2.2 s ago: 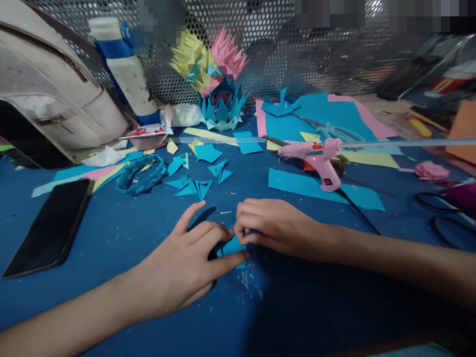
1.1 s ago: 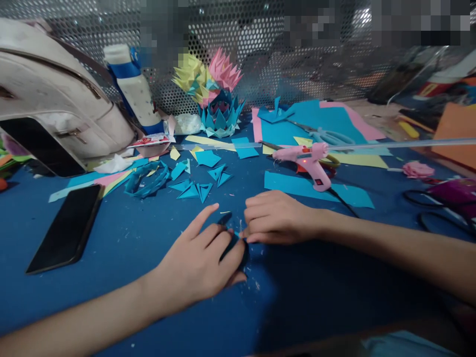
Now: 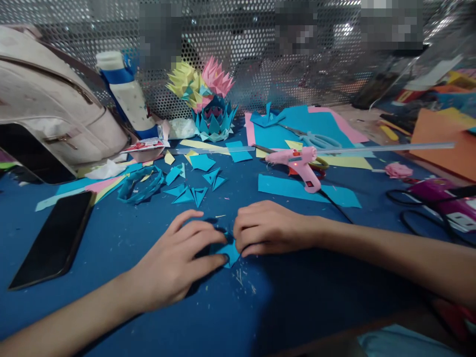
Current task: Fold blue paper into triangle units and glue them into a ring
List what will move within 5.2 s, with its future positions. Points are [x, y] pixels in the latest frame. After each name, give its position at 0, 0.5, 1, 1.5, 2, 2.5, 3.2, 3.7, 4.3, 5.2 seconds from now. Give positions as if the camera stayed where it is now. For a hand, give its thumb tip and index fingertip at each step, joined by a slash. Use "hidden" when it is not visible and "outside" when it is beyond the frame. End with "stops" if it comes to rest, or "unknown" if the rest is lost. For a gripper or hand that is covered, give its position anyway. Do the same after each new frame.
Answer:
small folded blue paper piece: [231, 251] [225, 247] [223, 247] [222, 246] [223, 245] [225, 245] [226, 247] [226, 251] [228, 250] [226, 246]
left hand: [209, 255]/[230, 261] [220, 278]/[232, 267] [222, 276]/[235, 264] [224, 276]/[237, 261] [223, 272]/[236, 260] [214, 268]/[232, 258] [223, 262]/[222, 265] [222, 253]/[224, 261] [218, 260]/[220, 265] [225, 247]/[222, 255]
right hand: [244, 259]/[240, 253] [243, 251]/[236, 249] [232, 250]/[233, 248] [232, 251]/[235, 249] [235, 245]/[235, 248] [243, 257]/[240, 250] [240, 246]/[236, 248] [229, 251]/[232, 245] [244, 249]/[242, 247] [228, 244]/[237, 245]

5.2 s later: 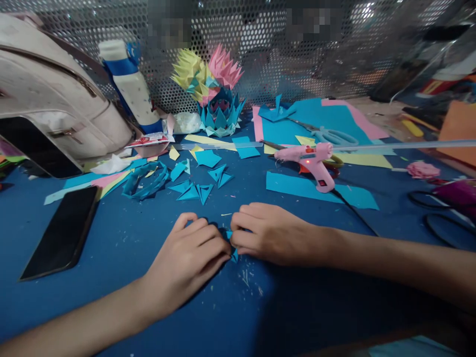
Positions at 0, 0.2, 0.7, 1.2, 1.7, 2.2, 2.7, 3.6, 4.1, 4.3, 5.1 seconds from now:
left hand: [232, 249]/[228, 256] [232, 245]/[227, 254] [237, 287]/[239, 267] [233, 280]/[239, 262] [226, 254]/[231, 244] [228, 259]/[232, 246] [228, 263]/[233, 248] [215, 246]/[232, 245] [214, 243]/[227, 247] [215, 238]/[227, 240] [224, 235]/[224, 241]
right hand: [234, 244]/[244, 245] [235, 253]/[241, 245] [248, 256]/[246, 247] [250, 252]/[250, 246] [235, 238]/[243, 238] [234, 237]/[235, 237] [236, 235]/[234, 234] [237, 234]/[234, 235] [238, 235]/[236, 237] [239, 233]/[235, 237] [233, 238]/[234, 237]

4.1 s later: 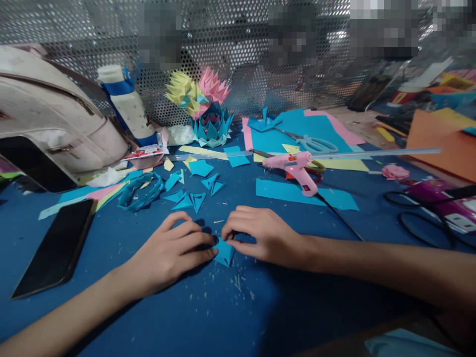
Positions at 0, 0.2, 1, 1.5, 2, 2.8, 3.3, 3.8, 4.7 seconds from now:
left hand: [205, 249]/[219, 252] [206, 244]/[217, 245] [216, 241]/[216, 246] [208, 235]/[213, 238] [199, 243]/[215, 240] [204, 253]/[212, 253] [212, 258]/[218, 255] [225, 273]/[222, 256] [216, 276]/[223, 253]
right hand: [228, 240]/[227, 242] [229, 238]/[225, 242] [224, 243]/[225, 243] [224, 241]/[224, 243] [222, 245]/[230, 248] [225, 259]/[230, 245] [229, 237]/[231, 234] [228, 236]/[233, 239] [239, 253]/[238, 246]

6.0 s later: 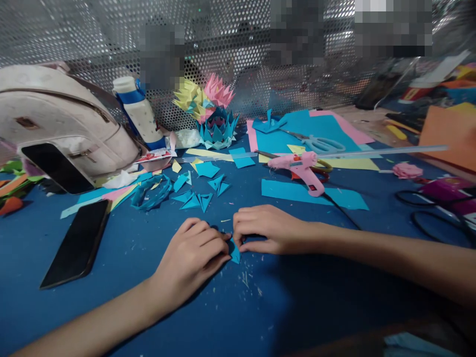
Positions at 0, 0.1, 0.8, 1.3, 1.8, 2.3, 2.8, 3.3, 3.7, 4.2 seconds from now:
left hand: [232, 252]/[229, 255] [232, 252]/[230, 254] [219, 256]/[233, 250] [222, 281]/[233, 255] [219, 276]/[233, 256] [220, 282]/[237, 257] [226, 300]/[240, 261] [224, 291]/[236, 260] [226, 290]/[237, 261] [231, 292]/[238, 258]
right hand: [239, 251]/[240, 249] [238, 251]/[238, 247] [244, 251]/[245, 252] [243, 253]/[244, 251] [249, 261]/[250, 263] [248, 261]/[247, 263] [247, 263]/[245, 263] [251, 251]/[246, 260] [246, 242]/[245, 245] [244, 247]/[256, 242]

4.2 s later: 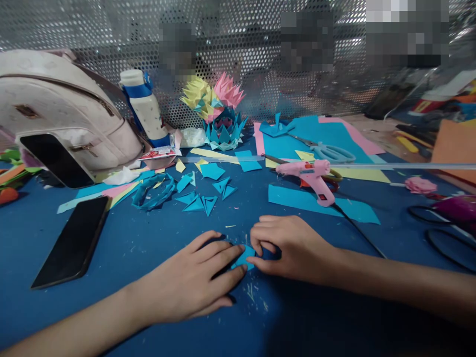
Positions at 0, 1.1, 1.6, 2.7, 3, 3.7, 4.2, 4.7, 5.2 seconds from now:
right hand: [250, 257]/[263, 253] [254, 256]/[258, 254] [254, 257]/[258, 257] [256, 252]/[247, 247] [256, 256]/[249, 252] [255, 254]/[256, 255] [258, 258]/[270, 260] [249, 248]/[250, 247] [251, 252]/[254, 250]

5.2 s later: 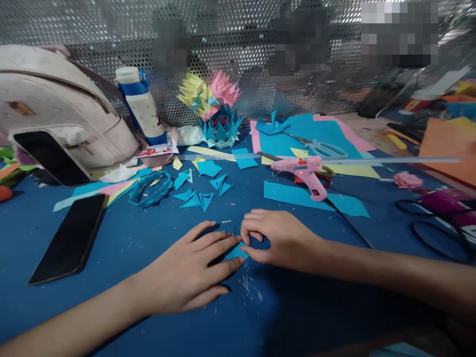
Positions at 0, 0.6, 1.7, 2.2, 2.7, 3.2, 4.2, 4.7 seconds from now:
left hand: [229, 289]/[243, 263] [229, 291]/[243, 263] [230, 291]/[243, 260] [231, 291]/[244, 261] [228, 291]/[242, 261] [229, 285]/[240, 266] [224, 278]/[239, 264] [228, 283]/[235, 266]
right hand: [247, 245]/[249, 243] [247, 246]/[245, 249] [249, 250]/[248, 250] [245, 245]/[244, 245] [255, 241]/[245, 243] [241, 246]/[239, 245] [245, 261]/[244, 262] [242, 258]/[239, 257]

